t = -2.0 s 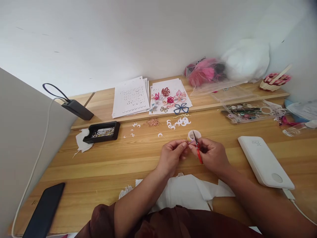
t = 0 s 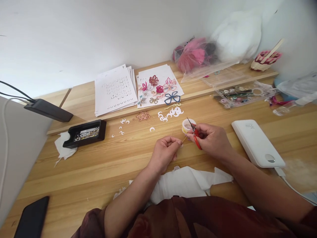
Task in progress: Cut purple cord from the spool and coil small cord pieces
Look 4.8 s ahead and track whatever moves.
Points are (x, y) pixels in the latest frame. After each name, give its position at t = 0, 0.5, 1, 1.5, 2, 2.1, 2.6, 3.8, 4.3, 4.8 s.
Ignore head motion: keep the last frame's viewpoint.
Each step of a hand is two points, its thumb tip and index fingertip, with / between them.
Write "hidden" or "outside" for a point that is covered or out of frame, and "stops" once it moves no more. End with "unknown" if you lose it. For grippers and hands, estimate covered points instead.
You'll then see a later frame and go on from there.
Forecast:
red-handled scissors: (196, 135) (194, 134) (197, 132) (198, 132) (196, 134) (196, 133) (195, 149) (195, 148) (196, 148) (194, 153)
left hand: (184, 140)/(182, 145) (183, 137)/(184, 144) (180, 138)/(180, 139) (185, 142)/(182, 145) (184, 142)/(181, 144) (183, 141)/(180, 144) (180, 136)/(176, 140) (179, 136)/(176, 141) (177, 132)/(179, 131) (182, 138)/(183, 138)
right hand: (187, 135)/(190, 136) (189, 134)/(189, 134) (189, 131)/(190, 132) (189, 132)/(192, 133) (188, 133)/(189, 133) (188, 133)/(189, 133) (182, 153)/(195, 153) (181, 150)/(197, 152) (183, 152)/(193, 156) (182, 160)/(195, 161)

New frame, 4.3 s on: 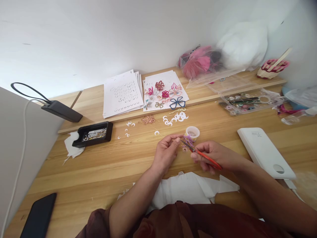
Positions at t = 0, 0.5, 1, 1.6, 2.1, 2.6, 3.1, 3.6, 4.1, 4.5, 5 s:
red-handled scissors: (201, 154) (199, 159) (198, 145) (194, 146) (203, 140) (200, 138) (201, 141) (197, 146) (194, 142) (199, 139) (201, 138)
white spool with purple and yellow cord: (191, 135) (191, 135) (188, 140) (185, 141) (191, 138) (190, 137) (192, 139) (190, 138) (185, 137) (189, 137) (192, 137)
short thin cord piece: hidden hidden (181, 143) (179, 145) (123, 146) (101, 149) hidden hidden hidden hidden hidden
left hand: (182, 137)/(183, 136) (187, 144)/(187, 144) (188, 143)/(185, 145) (188, 145)/(184, 145) (117, 143)/(120, 144) (96, 153)/(97, 145) (187, 150)/(185, 143) (192, 144)/(188, 144) (185, 143)/(181, 145) (178, 139)/(173, 142) (181, 141)/(178, 144)
right hand: (188, 158)/(197, 162) (186, 165)/(200, 167) (189, 145)/(192, 145) (193, 144)/(193, 146) (199, 139)/(201, 140) (197, 140)/(202, 143) (194, 138)/(202, 146) (192, 143)/(198, 150) (193, 142)/(193, 145) (192, 139)/(197, 142) (196, 138)/(199, 142)

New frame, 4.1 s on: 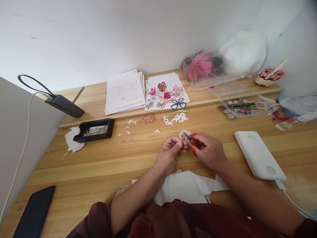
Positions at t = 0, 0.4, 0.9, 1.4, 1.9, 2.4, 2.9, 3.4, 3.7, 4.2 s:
red-handled scissors: (194, 142) (199, 139) (200, 138) (198, 141) (199, 142) (198, 143) (196, 144) (197, 141) (199, 141) (202, 154)
left hand: (185, 142)/(181, 144) (178, 138)/(173, 140) (182, 140)/(178, 143) (185, 141)/(180, 145) (185, 144)/(180, 147) (187, 146)/(183, 150) (188, 146)/(184, 150) (188, 145)/(182, 150) (187, 144)/(183, 148) (184, 140)/(181, 145)
right hand: (193, 142)/(192, 144) (192, 139)/(196, 142) (195, 138)/(198, 142) (195, 141)/(199, 146) (197, 143)/(200, 148) (195, 142)/(200, 148) (190, 145)/(197, 149) (194, 141)/(195, 142) (192, 140)/(195, 140) (186, 155)/(195, 161)

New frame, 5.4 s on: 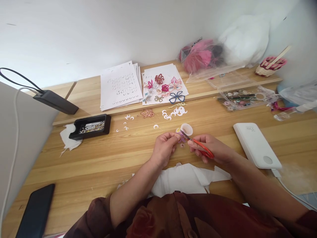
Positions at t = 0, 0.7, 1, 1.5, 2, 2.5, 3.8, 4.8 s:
red-handled scissors: (199, 145) (197, 149) (196, 149) (195, 148) (189, 135) (205, 103) (201, 116) (209, 119)
white spool with purple and yellow cord: (185, 132) (182, 132) (182, 132) (181, 132) (181, 134) (198, 107) (206, 99) (206, 99)
left hand: (182, 135)/(179, 140) (182, 135)/(179, 139) (183, 135)/(179, 140) (182, 134)/(179, 139) (176, 130)/(173, 134) (176, 129)/(174, 132) (177, 129)/(174, 132) (179, 131)/(178, 134)
right hand: (185, 144)/(192, 151) (182, 146)/(197, 152) (182, 147)/(197, 152) (182, 147)/(195, 151) (183, 137)/(185, 138) (201, 106)/(203, 109) (201, 116)/(205, 119) (205, 109)/(200, 109)

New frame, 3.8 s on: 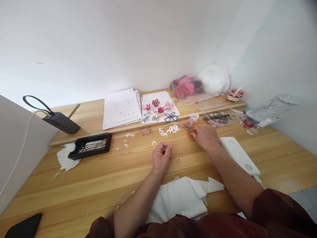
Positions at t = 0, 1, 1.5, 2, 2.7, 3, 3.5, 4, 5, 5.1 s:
red-handled scissors: (192, 132) (201, 133) stops
thin yellowish cord piece: (172, 146) (174, 146) (174, 148) (171, 146) (165, 144) (167, 143) (164, 146) (165, 140) (170, 135) (167, 138)
left hand: (173, 144)/(171, 147) (175, 145)/(174, 148) (175, 146)/(174, 148) (170, 141)/(170, 146) (165, 141)/(164, 139) (164, 145)/(160, 139) (164, 145)/(161, 140) (161, 144)/(157, 141) (160, 141)/(158, 140) (156, 140)/(155, 139)
right hand: (192, 132)/(196, 135) (193, 127)/(190, 127) unknown

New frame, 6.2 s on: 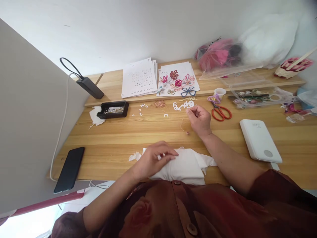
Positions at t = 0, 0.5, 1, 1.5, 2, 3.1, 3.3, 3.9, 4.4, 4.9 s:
white cloth: (181, 165) (175, 163) (173, 164) (174, 155) (174, 166) (178, 164) (180, 163) (177, 157) stops
thin yellowish cord piece: (184, 118) (183, 118) (183, 119) (183, 118) (181, 118) (182, 120) (182, 119) (173, 121) (173, 124) (173, 124)
left hand: (175, 155)/(178, 156) (175, 186)/(175, 158) (171, 188)/(178, 171) (169, 165)/(177, 159) (172, 185)/(179, 179) (166, 166)/(167, 165) (170, 158)/(171, 158) (172, 119)/(173, 122) (171, 126)/(173, 128) (172, 127)/(173, 129)
right hand: (186, 110)/(188, 113) (184, 110)/(187, 113) (182, 108)/(186, 113) (183, 109)/(186, 113) (182, 111)/(185, 114) (182, 113)/(185, 115) (182, 112)/(185, 115) (173, 119)/(176, 123) (174, 122)/(177, 126) (173, 122)/(176, 126)

